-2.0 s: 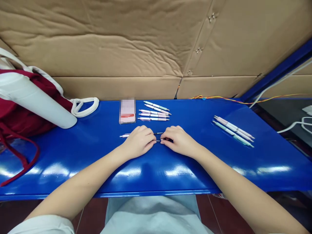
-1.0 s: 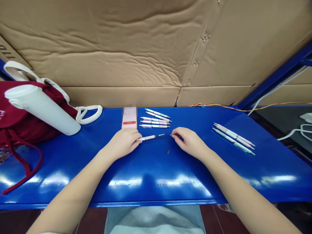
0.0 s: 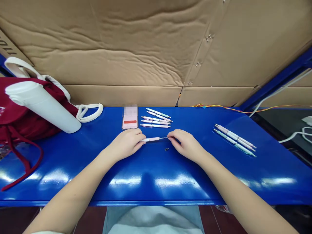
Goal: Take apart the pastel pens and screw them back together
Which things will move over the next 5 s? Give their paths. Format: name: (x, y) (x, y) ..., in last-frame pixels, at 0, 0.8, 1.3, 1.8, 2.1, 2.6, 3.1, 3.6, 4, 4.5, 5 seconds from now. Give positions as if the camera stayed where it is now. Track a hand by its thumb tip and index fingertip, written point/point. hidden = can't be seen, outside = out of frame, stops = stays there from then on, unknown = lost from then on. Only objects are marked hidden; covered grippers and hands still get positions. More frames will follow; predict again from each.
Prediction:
pink and white pen: (146, 140) (147, 142) (144, 140) (145, 142) (146, 142) (148, 143) (148, 142) (149, 142) (150, 142) (152, 142) (155, 127)
mint green and white pen: (234, 143) (234, 143) (234, 143) (234, 143) (234, 143) (234, 143) (234, 143) (234, 143) (234, 143) (234, 143) (196, 143)
small metal pen tip: (166, 150) (166, 150) (165, 147) (164, 142) (164, 143) (163, 143) (164, 141) (166, 141) hidden hidden hidden
left hand: (145, 141)/(145, 141) (147, 144)/(147, 142) (145, 141)/(145, 140) (146, 142)/(146, 142) (147, 143)/(147, 143) (148, 144)/(149, 143) (148, 143)/(149, 141) (148, 143)/(149, 141) (149, 143)/(150, 142) (153, 143)/(152, 142) (157, 128)/(154, 127)
right hand: (171, 138)/(167, 140) (166, 142)/(162, 138) (168, 146)/(166, 148) (168, 142)/(166, 143) (167, 143)/(165, 144) (165, 144)/(163, 144) (165, 141)/(164, 144) (164, 144)/(163, 141) (165, 143)/(166, 144) (168, 142)/(168, 142) (216, 131)/(219, 132)

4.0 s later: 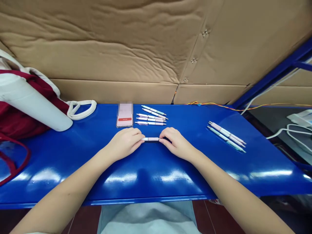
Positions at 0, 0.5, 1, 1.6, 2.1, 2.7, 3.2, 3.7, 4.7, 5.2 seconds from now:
pink and white pen: (144, 139) (146, 139) (150, 124) stops
mint green and white pen: (226, 139) (226, 139) (190, 140) (142, 141) (143, 142) (144, 140) (144, 141) (144, 141) (138, 139) (136, 142)
small metal pen tip: hidden hidden hidden hidden hidden hidden hidden (157, 141) (166, 135) (154, 145)
left hand: (143, 141)/(144, 139) (147, 140)/(146, 139) (152, 124)/(148, 124) (150, 142)/(148, 139) (150, 144)/(147, 143) (149, 142)/(148, 140) (149, 143)/(149, 141) (149, 143)/(149, 141) (144, 140)/(143, 138) (152, 146)/(151, 144)
right hand: (160, 139)/(160, 141) (163, 139)/(162, 139) (210, 128)/(212, 129) (155, 138)/(158, 138) (158, 143)/(159, 145) (158, 139)/(160, 146) (157, 140)/(160, 144) (157, 142)/(157, 142) (167, 136)/(166, 136) (154, 147)/(154, 146)

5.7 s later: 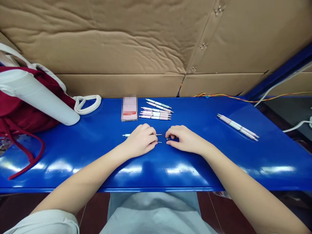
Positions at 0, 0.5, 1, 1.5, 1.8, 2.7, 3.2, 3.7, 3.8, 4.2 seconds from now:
mint green and white pen: (142, 135) (142, 134) (148, 127) (149, 128) (150, 130) (147, 130) (149, 132) (150, 132) stops
small metal pen tip: (167, 140) (168, 141) (168, 142) (168, 142) (168, 142) (170, 133) stops
left hand: (158, 142)/(156, 142) (142, 136)/(142, 134) (147, 129)/(147, 128) (148, 130)/(148, 128) (149, 131)/(149, 129) (146, 130)/(147, 128) (148, 132)/(149, 131) (149, 133)/(150, 131) stops
right hand: (168, 142)/(168, 140) (159, 143)/(159, 144) (177, 124)/(175, 125) (174, 126)/(171, 129) (171, 129)/(169, 131) (171, 135)/(170, 136) (169, 133)/(167, 134) (168, 131)/(166, 133) (169, 130)/(167, 134) (168, 133)/(167, 135)

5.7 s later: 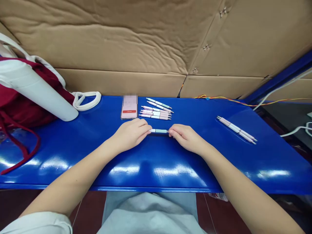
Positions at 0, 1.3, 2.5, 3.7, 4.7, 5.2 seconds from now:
mint green and white pen: (152, 131) (151, 131) (155, 119) stops
pink and white pen: (236, 131) (236, 131) (238, 131) (149, 134) (152, 134) (151, 133)
left hand: (150, 132)/(151, 130) (150, 132)/(151, 130) (152, 128)/(152, 123) (154, 136)/(154, 135) (159, 137)/(153, 135) (158, 136)/(154, 134)
right hand: (169, 130)/(170, 138) (167, 132)/(167, 134) (218, 119)/(222, 120) (165, 135)/(161, 136) (169, 136)/(166, 134) (169, 134)/(166, 135)

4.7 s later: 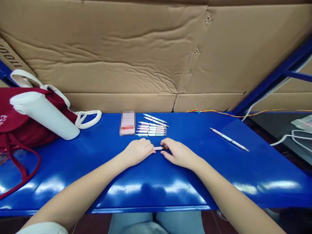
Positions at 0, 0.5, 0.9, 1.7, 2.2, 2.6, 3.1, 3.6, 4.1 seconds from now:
pink and white pen: (148, 149) (147, 148) (146, 148) (144, 147) (139, 142) (139, 142) (139, 143) (141, 143) (143, 144)
small metal pen tip: hidden hidden hidden (164, 147) (156, 149) (157, 152) (159, 148) (160, 145) (160, 145)
left hand: (155, 152)/(150, 150) (154, 151)/(150, 148) (153, 149)/(150, 147) (150, 148)/(147, 147) (153, 152)/(152, 147) (152, 151)/(151, 152) (142, 145)/(141, 141) (144, 143)/(143, 142) (145, 144)/(145, 143)
right hand: (164, 151)/(162, 148) (164, 149)/(162, 149) (162, 149)/(159, 148) (167, 148)/(163, 147) (159, 150)/(157, 151) (160, 151)/(158, 152) (154, 154)/(153, 153) (165, 143)/(163, 146) (164, 143)/(163, 146)

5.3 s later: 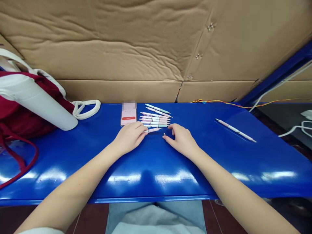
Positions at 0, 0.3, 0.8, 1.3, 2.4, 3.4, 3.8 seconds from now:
pink and white pen: (145, 132) (145, 131) (147, 134) (149, 136) (149, 138) (150, 137) (159, 129)
left hand: (146, 132)/(147, 131) (146, 132)/(147, 131) (149, 135)/(149, 134) (151, 137)/(151, 135) (151, 139)/(152, 138) (153, 139)/(152, 137) (147, 132)/(151, 129)
right hand: (164, 136)/(168, 130) (167, 135)/(166, 136) (165, 134)/(165, 135) (165, 138)/(164, 137) (163, 139)/(163, 138) (163, 136)/(162, 140) (175, 130)/(175, 132)

